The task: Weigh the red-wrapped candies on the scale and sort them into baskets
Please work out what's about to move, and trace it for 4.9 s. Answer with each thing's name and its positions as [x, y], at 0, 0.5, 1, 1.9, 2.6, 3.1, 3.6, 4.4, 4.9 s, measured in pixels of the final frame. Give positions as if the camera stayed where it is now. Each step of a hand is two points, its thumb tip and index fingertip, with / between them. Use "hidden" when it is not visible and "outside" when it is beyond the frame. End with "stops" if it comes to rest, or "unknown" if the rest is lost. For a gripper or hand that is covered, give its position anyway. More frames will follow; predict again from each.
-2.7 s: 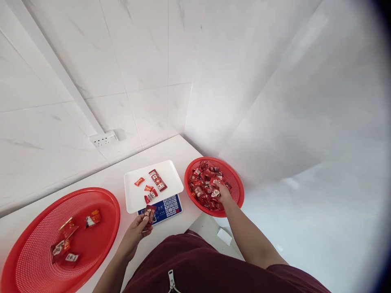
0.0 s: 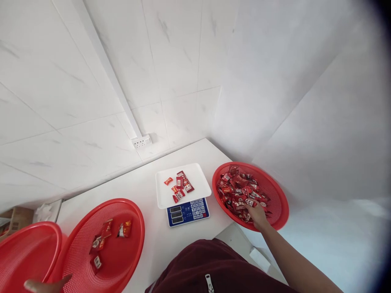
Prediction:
red plastic basket: [103, 248] [108, 259] [67, 263] stops
red plastic basket: [26, 260] [26, 260] [107, 217] [121, 215] stops
long red snack packet: [186, 182] [186, 182] [186, 182] [186, 182] [186, 182] [186, 182] [184, 181] [167, 210] [134, 215]
red and white candy packet: [178, 196] [178, 196] [178, 196] [178, 196] [174, 200] [156, 208] hidden hidden hidden
right hand: [243, 203]/[246, 198] [241, 204]/[244, 198] [242, 203]/[244, 198] [242, 203]/[241, 199] [233, 188]/[231, 179] [193, 191]/[187, 186] [190, 189]/[188, 187] [192, 211]/[190, 209] [200, 210]/[198, 208]

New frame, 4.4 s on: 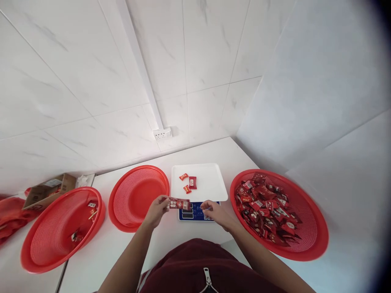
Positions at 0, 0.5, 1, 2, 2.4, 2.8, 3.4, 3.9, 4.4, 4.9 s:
long red snack packet: [179, 203] [149, 200] stops
square red candy packet: [192, 182] [192, 182] [192, 182] [192, 187] [155, 194] [157, 195] hidden hidden hidden hidden
handful of red candies: hidden hidden hidden hidden hidden hidden [262, 209] [223, 199] [189, 198] [177, 201]
left hand: [170, 197]/[168, 200] [168, 193]/[169, 187] [186, 177]/[187, 176] [196, 185]/[194, 186] [158, 191]/[155, 190] [162, 194]/[156, 188] [181, 203]/[180, 200] [206, 205]/[201, 191] [189, 195]/[186, 192] [180, 198]/[179, 194]
right hand: [204, 212]/[202, 209] [213, 212]/[211, 209] [225, 230]/[222, 227] [216, 235]/[212, 231] [226, 209]/[222, 204] [241, 215]/[253, 204] [258, 210]/[257, 202] [221, 204]/[220, 194] [192, 200]/[190, 188] [202, 192]/[205, 181]

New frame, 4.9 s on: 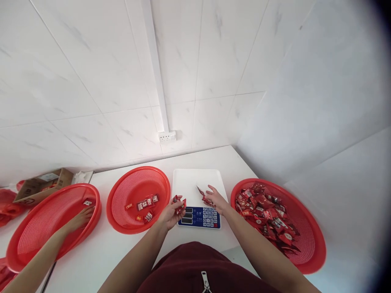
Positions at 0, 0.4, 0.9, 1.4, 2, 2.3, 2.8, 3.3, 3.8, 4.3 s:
red packet with round logo: hidden [200, 190] [194, 185] stops
red packet with round logo: hidden hidden [204, 192] [204, 192] [217, 193] [209, 210] hidden hidden hidden hidden
red candy with white pattern: hidden hidden hidden hidden hidden hidden [189, 217] [204, 193] [204, 187] [204, 187]
handful of red candies: [179, 203] [181, 209] [189, 213] [178, 211] [180, 212] [186, 211] [187, 216] [181, 213] [190, 210] [188, 210]
left hand: [183, 201]/[181, 197] [186, 206]/[183, 201] [196, 219]/[193, 211] [186, 213]/[182, 206] [186, 211]/[184, 206] [190, 209]/[190, 201] [191, 204]/[195, 204] [190, 214]/[185, 211] [198, 216]/[193, 206] [193, 207]/[188, 207]
right hand: [204, 197]/[207, 186] [207, 190]/[210, 179] [192, 216]/[191, 214] [203, 200]/[199, 191] [217, 195]/[213, 193] [205, 201]/[204, 203] [193, 211]/[194, 216] [207, 198]/[207, 195] [194, 211]/[192, 214] [196, 213]/[197, 220]

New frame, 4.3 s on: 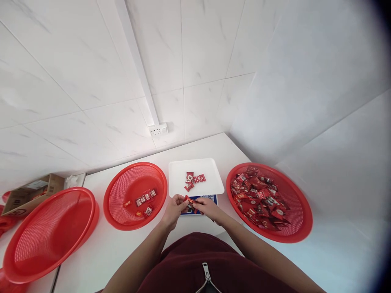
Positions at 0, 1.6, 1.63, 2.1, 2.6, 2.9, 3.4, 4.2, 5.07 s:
dark red candy packet: [190, 202] [177, 182] stops
orange and white candy: hidden hidden hidden hidden hidden [223, 192] [193, 191] stops
handful of red candies: [185, 202] [193, 204] [193, 204] [194, 202] [188, 204] [183, 205] [176, 205] [168, 204] [206, 205]
left hand: [189, 199]/[184, 199] [193, 202]/[192, 197] [193, 202]/[191, 197] [193, 197]/[195, 195] [188, 195]/[194, 199] [178, 193]/[188, 200] [172, 203]/[179, 207] [169, 216]/[171, 205] [191, 208]/[191, 198]
right hand: [193, 204]/[194, 210] [238, 206]/[237, 191] [238, 207]/[237, 191] [258, 209]/[252, 201] [251, 204]/[247, 200] [225, 192]/[223, 189] [200, 197]/[197, 195] [202, 221]/[200, 218] [199, 201]/[196, 198]

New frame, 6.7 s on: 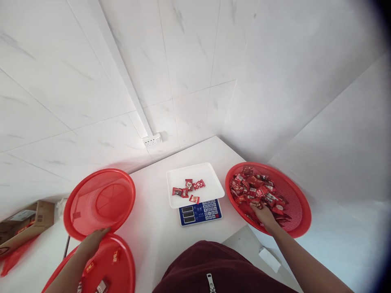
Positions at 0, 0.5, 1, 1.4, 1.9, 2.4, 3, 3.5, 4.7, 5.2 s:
red plastic basket: [100, 203] [127, 213] [128, 213] [138, 217] [139, 211] stops
red candy with white pattern: [199, 185] [199, 185] [199, 185] [199, 185] [198, 184] [131, 215] stops
dark red candy packet: [177, 191] [177, 191] [177, 191] [177, 191] [177, 191] [177, 191] [177, 191] [167, 189] [136, 208] [136, 208]
orange and white candy: [194, 199] [194, 199] [194, 199] [194, 199] [194, 199] [193, 198] [141, 199] stops
left hand: [96, 242]/[109, 228] [85, 245]/[103, 229] [159, 219]/[154, 206] [160, 240]/[163, 223] [168, 233]/[169, 225] [174, 234]/[173, 217] [168, 239]/[173, 220] [170, 239]/[173, 221] unknown

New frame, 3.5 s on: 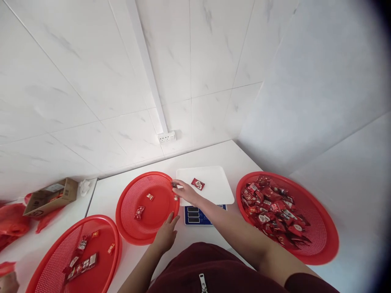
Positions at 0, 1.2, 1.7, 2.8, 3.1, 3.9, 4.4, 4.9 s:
dark red candy packet: [175, 186] [145, 198] stops
handful of red candies: hidden hidden [267, 211] [286, 215] [291, 211] [284, 218] [259, 207] [249, 202]
small red candy packet: hidden hidden hidden hidden hidden hidden [244, 207] [199, 186]
right hand: [176, 188]/[174, 181] [262, 200]/[264, 193] [261, 211]/[280, 205] [288, 207]/[284, 205] [292, 205]/[287, 205] [288, 203]/[280, 208] [259, 195]/[258, 204] [249, 193]/[247, 199]

